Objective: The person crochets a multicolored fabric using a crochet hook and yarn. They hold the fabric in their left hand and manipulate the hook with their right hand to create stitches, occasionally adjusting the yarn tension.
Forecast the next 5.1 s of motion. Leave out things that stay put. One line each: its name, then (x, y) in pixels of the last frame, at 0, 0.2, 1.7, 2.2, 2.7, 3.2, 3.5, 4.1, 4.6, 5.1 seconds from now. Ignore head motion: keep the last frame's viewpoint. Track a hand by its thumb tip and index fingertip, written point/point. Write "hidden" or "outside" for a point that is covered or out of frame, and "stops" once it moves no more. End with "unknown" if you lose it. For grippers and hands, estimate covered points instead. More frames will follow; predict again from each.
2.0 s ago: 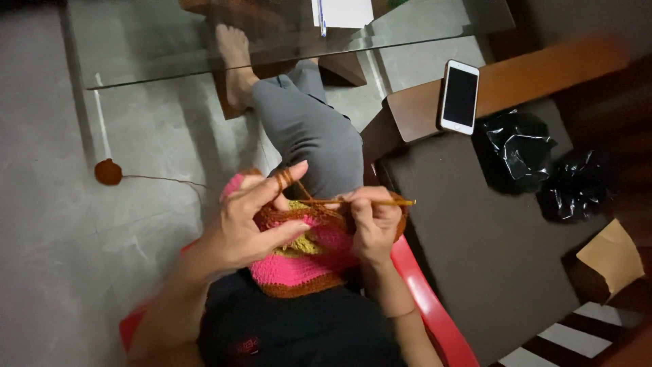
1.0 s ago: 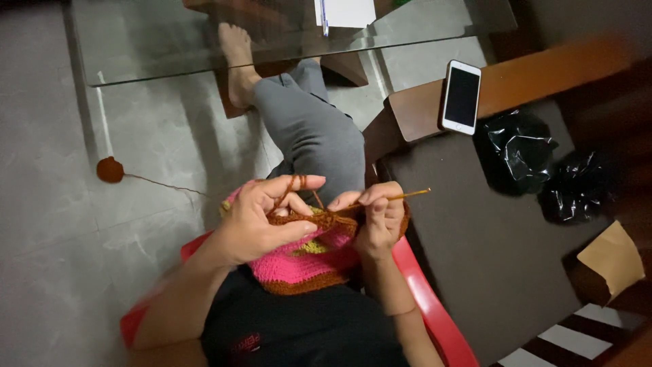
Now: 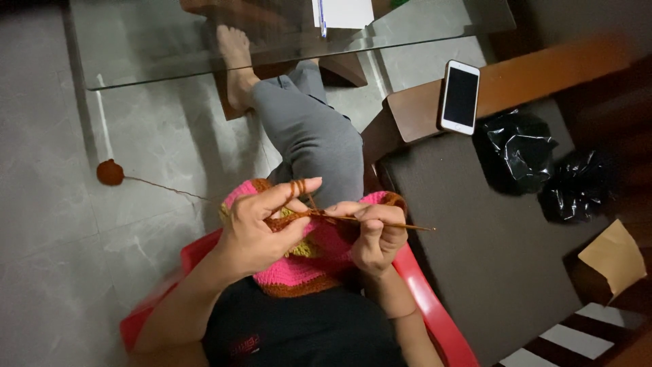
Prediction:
orange crochet hook: (375, 222) (371, 224) (368, 219) (321, 99) (363, 205) (361, 228) (352, 241) (362, 228) (378, 221) (366, 206)
pink, yellow and brown crocheted fabric: (308, 247) (309, 247) (306, 247) (231, 227) (296, 203) (310, 204) (306, 212) (300, 211) (302, 211) (306, 213)
left hand: (306, 222)/(317, 185) (307, 215)/(317, 188) (306, 215)/(302, 192) (197, 193)/(150, 148) (330, 215)/(322, 181) (326, 214)/(316, 187) (335, 222)/(317, 178) (333, 223)/(318, 181) (324, 213)/(319, 189) (317, 217)/(317, 203)
right hand: (378, 222)/(362, 218) (373, 225)/(357, 224) (384, 224)/(366, 217) (320, 109)/(287, 103) (367, 204)/(358, 202) (366, 238)/(366, 235) (332, 239)/(337, 235) (368, 238)/(356, 224) (397, 225)/(379, 223) (380, 200)/(367, 202)

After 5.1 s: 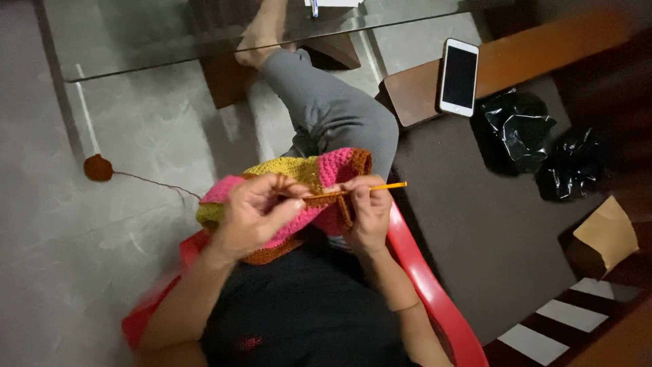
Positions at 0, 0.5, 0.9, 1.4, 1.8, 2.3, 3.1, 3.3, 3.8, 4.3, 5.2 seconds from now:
orange crochet hook: (354, 192) (353, 191) (338, 222) (367, 212) (371, 209) (337, 214) (359, 226) (369, 216) (348, 215) (301, 195) (375, 193)
pink, yellow and brown crocheted fabric: (291, 202) (290, 204) (289, 196) (291, 200) (290, 201) (286, 193) (290, 201) (290, 201) (283, 192) (286, 197) (307, 207)
left hand: (302, 205)/(302, 191) (312, 233)/(274, 133) (312, 202)/(246, 142) (316, 221)/(271, 143) (308, 217)/(274, 139) (317, 212)/(268, 144) (298, 212)/(291, 147) (304, 222)/(302, 157) (324, 209)/(319, 177) (288, 198)/(290, 206) (356, 196)/(357, 199)
right hand: (368, 185)/(355, 188) (363, 184)/(351, 188) (316, 206)/(317, 203) (378, 221)/(360, 210) (392, 214)/(374, 207) (317, 211)/(322, 208) (376, 238)/(357, 224) (387, 220)/(366, 212) (341, 215)/(328, 204) (316, 222)/(321, 199) (371, 206)/(369, 180)

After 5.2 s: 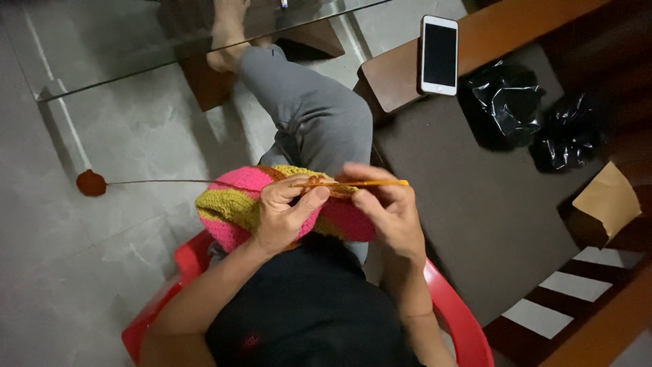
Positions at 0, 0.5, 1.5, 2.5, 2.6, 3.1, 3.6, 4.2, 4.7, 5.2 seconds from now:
orange crochet hook: (351, 183) (365, 197) (352, 197) (363, 207) (369, 203) (364, 199) (342, 212) (350, 203) (353, 205) (334, 232)
pink, yellow and brown crocheted fabric: (283, 204) (288, 206) (288, 219) (290, 223) (292, 222) (294, 221) (290, 218) (288, 219) (287, 219) (283, 212)
left hand: (331, 189)/(333, 191) (342, 180)/(339, 198) (319, 207)/(261, 133) (290, 184)/(233, 131) (288, 175)/(285, 176) (292, 213)/(286, 142) (311, 214)/(259, 139) (308, 217)/(291, 150) (300, 215)/(292, 157) (318, 218)/(293, 158)
right hand: (349, 196)/(345, 170) (346, 189)/(349, 180) (362, 204)/(350, 199) (363, 210)/(347, 204) (373, 205)/(356, 200) (365, 199)/(351, 198) (329, 209)/(324, 202) (348, 201)/(344, 202) (364, 203)/(353, 204) (316, 229)/(319, 227)

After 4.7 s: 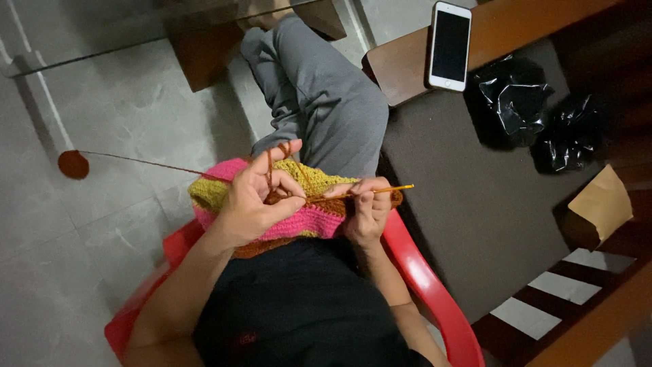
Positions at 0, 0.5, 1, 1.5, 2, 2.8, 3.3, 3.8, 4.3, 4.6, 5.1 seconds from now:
orange crochet hook: (359, 194) (338, 222) (357, 222) (344, 208) (363, 190) (357, 212) (360, 204) (367, 194) (359, 213) (356, 215) (382, 216)
left hand: (303, 203)/(296, 141) (323, 207)/(298, 142) (309, 197)/(300, 149) (322, 204)/(317, 160) (283, 198)/(278, 213) (318, 198)/(309, 149) (323, 203)/(317, 154) (284, 187)/(269, 204) (329, 206)/(305, 141) (326, 211)/(312, 142) (313, 206)/(316, 154)
right hand: (370, 193)/(358, 193) (318, 218)/(322, 215) (360, 236)/(348, 219) (345, 213)/(337, 202) (374, 185)/(360, 187) (357, 217)/(344, 203) (367, 206)/(353, 202) (381, 190)/(366, 191) (346, 218)/(340, 206) (349, 228)/(342, 211) (389, 221)/(372, 211)

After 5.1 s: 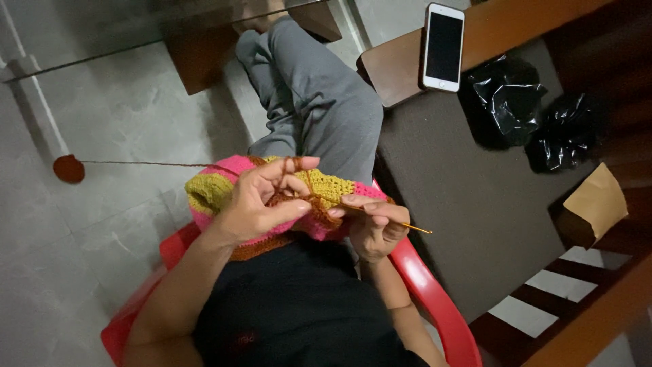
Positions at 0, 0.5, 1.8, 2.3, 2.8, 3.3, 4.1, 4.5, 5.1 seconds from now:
orange crochet hook: (379, 216) (371, 203) (356, 194) (353, 202) (351, 206) (373, 209) (360, 188) (363, 188) (349, 197)
left hand: (311, 207)/(314, 156) (316, 216)/(320, 171) (326, 213)/(320, 163) (326, 208)/(318, 158) (328, 207)/(319, 162) (313, 206)/(309, 177) (287, 176)/(277, 183) (305, 217)/(323, 170) (329, 217)/(315, 155)
right hand: (386, 221)/(370, 211) (390, 207)/(369, 202) (371, 193)/(355, 191) (349, 200)/(343, 192) (353, 214)/(344, 200) (388, 212)/(370, 206) (366, 178)/(354, 185) (372, 179)/(360, 184) (346, 209)/(338, 199)

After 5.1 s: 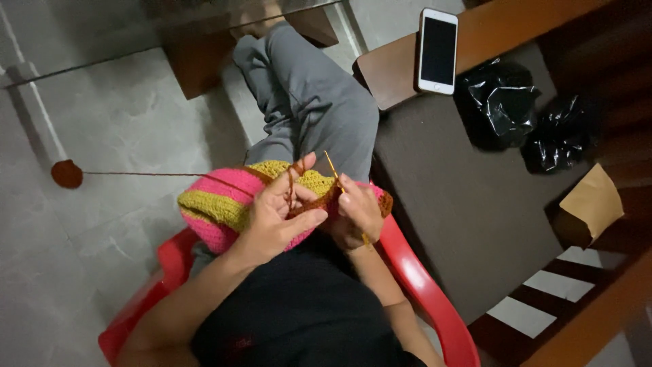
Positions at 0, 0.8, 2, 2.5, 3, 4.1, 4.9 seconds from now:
orange crochet hook: (346, 198) (366, 194) (362, 207) (350, 194) (358, 192) (372, 202) (356, 192)
left hand: (327, 218)/(312, 156) (311, 209)/(310, 175) (307, 200)/(300, 174) (316, 216)/(313, 194) (308, 227)/(322, 175) (309, 201)/(308, 169) (279, 195)/(267, 216)
right hand: (344, 210)/(335, 199) (381, 193)/(362, 190) (385, 216)/(367, 210) (363, 186)/(350, 191) (364, 183)/(352, 189) (390, 207)/(374, 201) (362, 181)/(350, 189)

